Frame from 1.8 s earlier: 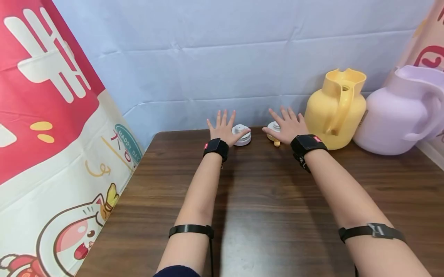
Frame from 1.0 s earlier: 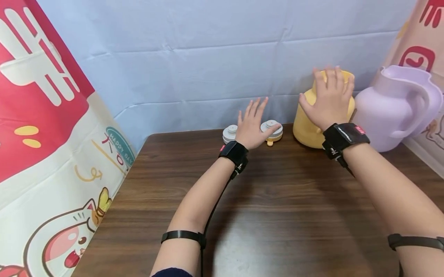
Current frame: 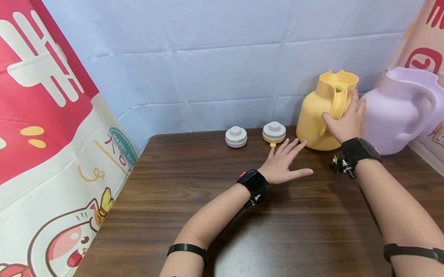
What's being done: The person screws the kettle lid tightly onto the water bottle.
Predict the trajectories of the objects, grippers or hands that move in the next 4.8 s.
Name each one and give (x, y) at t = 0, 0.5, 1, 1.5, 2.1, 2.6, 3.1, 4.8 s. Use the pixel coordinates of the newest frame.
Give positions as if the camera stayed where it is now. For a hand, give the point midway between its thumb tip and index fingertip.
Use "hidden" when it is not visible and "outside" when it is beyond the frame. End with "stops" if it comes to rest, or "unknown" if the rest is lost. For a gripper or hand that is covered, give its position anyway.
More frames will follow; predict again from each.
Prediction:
yellow kettle with handle: (325, 114) (325, 114) (322, 122) (314, 136) (297, 148) (282, 160) (270, 169) (252, 188)
left hand: (314, 155) (305, 152) (295, 147) (289, 145) (276, 138) (268, 137) (258, 150) (245, 180)
right hand: (345, 100) (346, 102) (343, 110) (339, 127) (326, 143) (315, 155) (305, 165) (295, 170)

